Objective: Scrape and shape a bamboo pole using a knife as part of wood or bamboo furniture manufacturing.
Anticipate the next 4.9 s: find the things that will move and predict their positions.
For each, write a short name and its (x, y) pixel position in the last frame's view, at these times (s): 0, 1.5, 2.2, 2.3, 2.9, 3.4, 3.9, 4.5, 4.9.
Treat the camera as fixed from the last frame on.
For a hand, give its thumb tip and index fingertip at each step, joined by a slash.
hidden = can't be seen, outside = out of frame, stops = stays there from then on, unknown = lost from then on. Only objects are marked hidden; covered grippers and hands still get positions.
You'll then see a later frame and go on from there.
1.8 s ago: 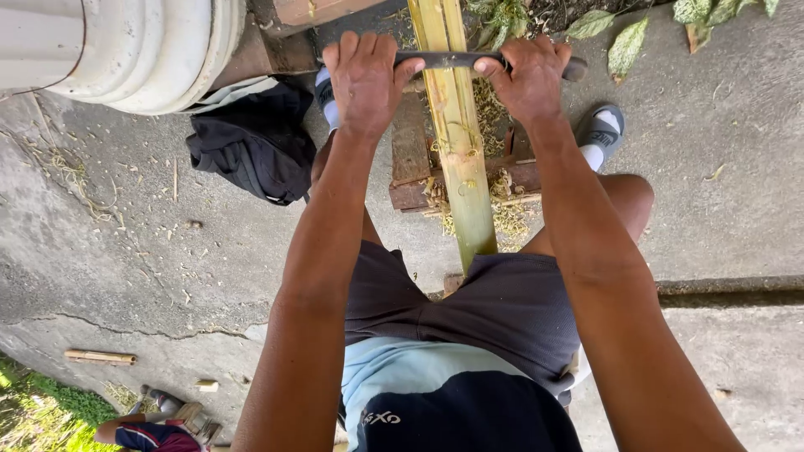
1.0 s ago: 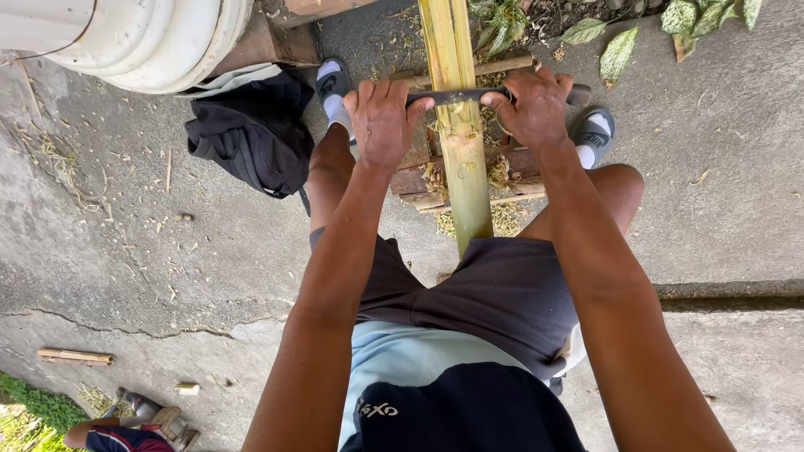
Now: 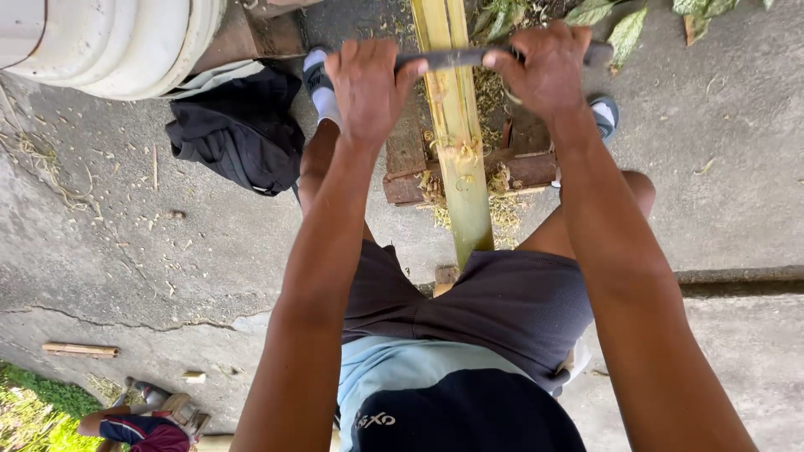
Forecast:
long knife with dark handle: (477, 56) (479, 99) (472, 54) (470, 47) (463, 87) (471, 108) (455, 43) (465, 99) (463, 105)
left hand: (430, 66)/(394, 69) (436, 114)/(407, 112) (435, 64)/(407, 61) (438, 55)/(407, 52) (427, 102)/(398, 108) (431, 135)/(401, 142) (435, 42)/(403, 30) (430, 111)/(400, 116) (419, 123)/(390, 131)
right hand: (489, 61)/(514, 67) (482, 105)/(504, 101) (477, 58)/(499, 48) (478, 52)/(498, 47) (464, 91)/(483, 80) (471, 114)/(485, 99) (470, 53)/(487, 54) (470, 104)/(490, 99) (463, 109)/(485, 98)

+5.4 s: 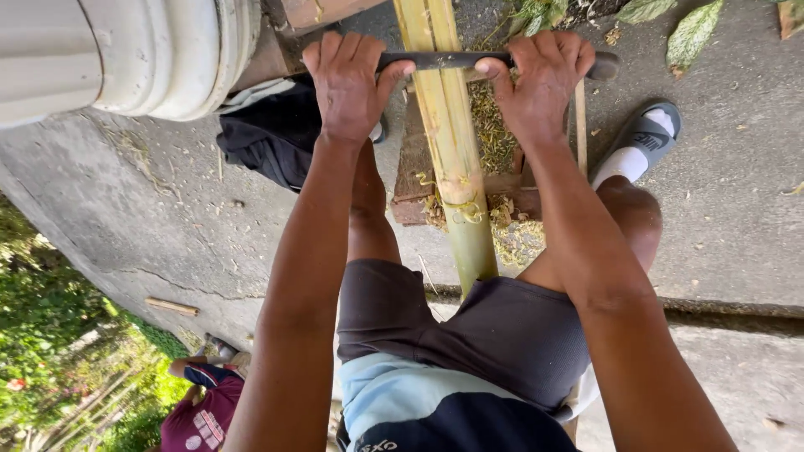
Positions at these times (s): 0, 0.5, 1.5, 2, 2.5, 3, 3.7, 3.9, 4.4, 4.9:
long knife with dark handle: (467, 60) (463, 63) (499, 119) (504, 4) outside (509, 102) (516, 148) (529, 176) (513, 154) (522, 191)
left hand: (415, 66)/(380, 56) (428, 77)/(393, 63) (447, 138)/(422, 133) (443, 28)/(412, 24) outside (449, 122)/(428, 109) (455, 151)/(439, 143) (467, 181)/(459, 152) (446, 125)/(440, 135) (452, 156)/(449, 160)
right hand: (482, 64)/(513, 57) (489, 71)/(525, 62) (524, 116)/(558, 105) (542, 2)/outside outside (530, 103)/(595, 93) (546, 156)/(574, 147) (556, 188)/(574, 172) (523, 170)/(578, 175) (521, 202)/(571, 192)

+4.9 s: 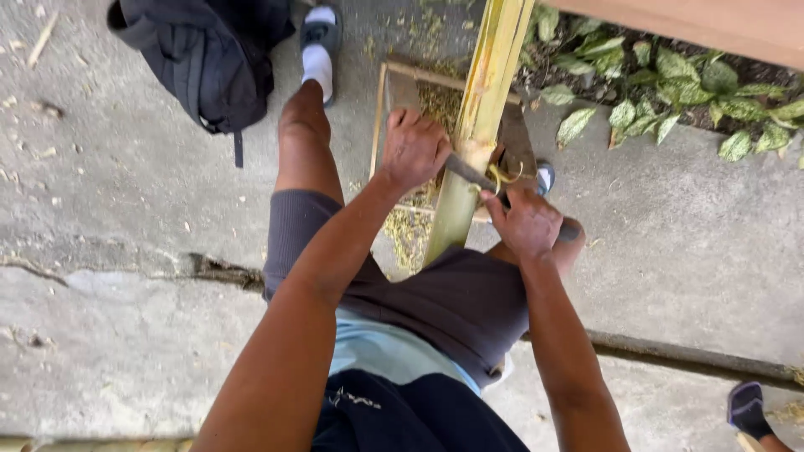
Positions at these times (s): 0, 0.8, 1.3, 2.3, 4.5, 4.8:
long knife with dark handle: (487, 185) (487, 184) (486, 165) (484, 156) (499, 8) (490, 94)
left hand: (446, 139)/(436, 143) (444, 138)/(433, 143) (447, 117)/(437, 123) (447, 106)/(433, 109) outside (450, 39)/(428, 55)
right hand: (485, 192)/(511, 197) (485, 190)/(513, 203) (484, 173)/(512, 188) (482, 169)/(506, 180) (508, 30)/(529, 54) (492, 106)/(516, 124)

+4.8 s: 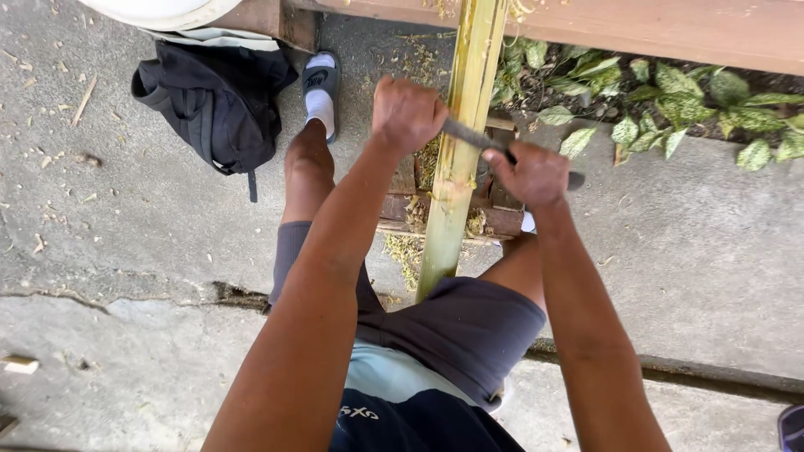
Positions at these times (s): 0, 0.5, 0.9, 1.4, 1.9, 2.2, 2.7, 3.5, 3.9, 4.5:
long knife with dark handle: (487, 144) (490, 163) (485, 137) (491, 66) (507, 90) (537, 189) (549, 186) stops
left hand: (443, 99)/(425, 114) (438, 122)/(419, 138) (437, 96)/(423, 111) (442, 20)/(423, 37) (477, 22)/(459, 4) (497, 160)/(477, 112) (508, 185)/(492, 131) (498, 185)/(496, 127) (495, 182)/(495, 125) (490, 181)/(494, 125)
right hand: (490, 156)/(517, 168) (488, 168)/(512, 179) (485, 148)/(518, 157) (498, 79)/(523, 97) (506, 104)/(530, 128) (532, 197)/(558, 214) (551, 199)/(576, 212) (544, 194)/(575, 206) (542, 194)/(573, 214) (539, 197)/(568, 217)

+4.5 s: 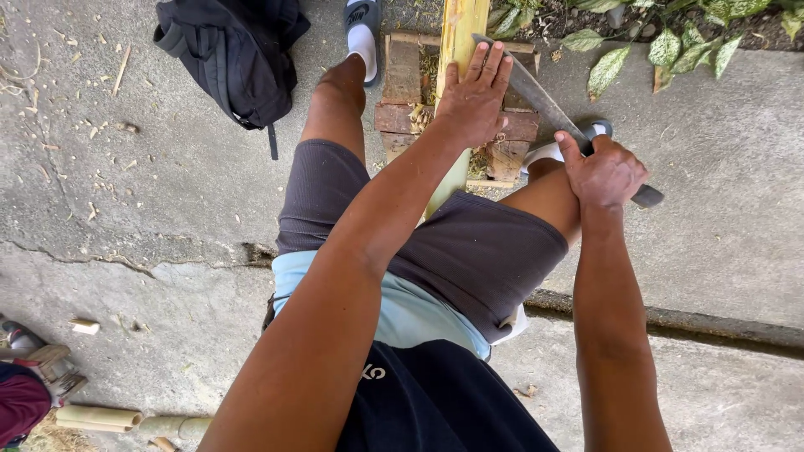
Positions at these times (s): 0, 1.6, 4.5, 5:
long knife with dark handle: (565, 124) (571, 111) (597, 15) (580, 39)
left hand: (504, 119)/(506, 55) (529, 86)/(520, 23) unknown
right hand: (559, 136)/(594, 159) (561, 118)/(593, 142) (609, 33)/(631, 52) (590, 48)/(614, 75)

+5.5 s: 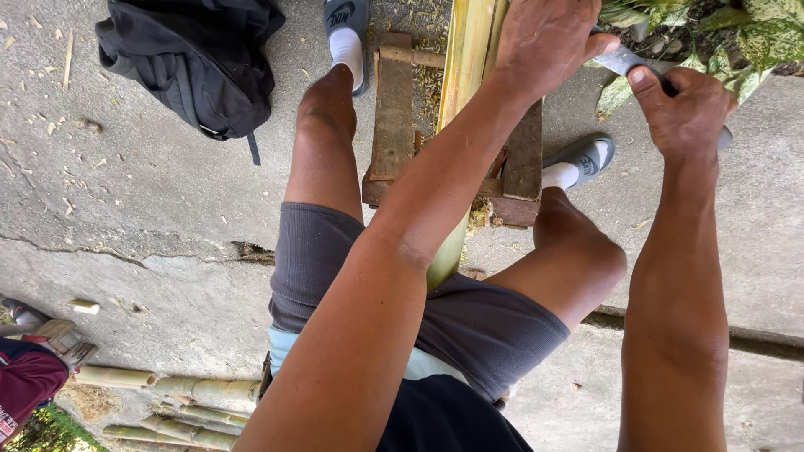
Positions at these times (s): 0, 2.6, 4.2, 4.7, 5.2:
long knife with dark handle: (626, 63) (631, 84) outside (700, 10) (681, 56)
left hand: (614, 48)/(584, 4) (625, 69)/(583, 53) unknown
right hand: (634, 80)/(656, 114) (646, 105)/(671, 138) (727, 6)/(744, 29) (709, 46)/(741, 76) (697, 85)/(722, 116)

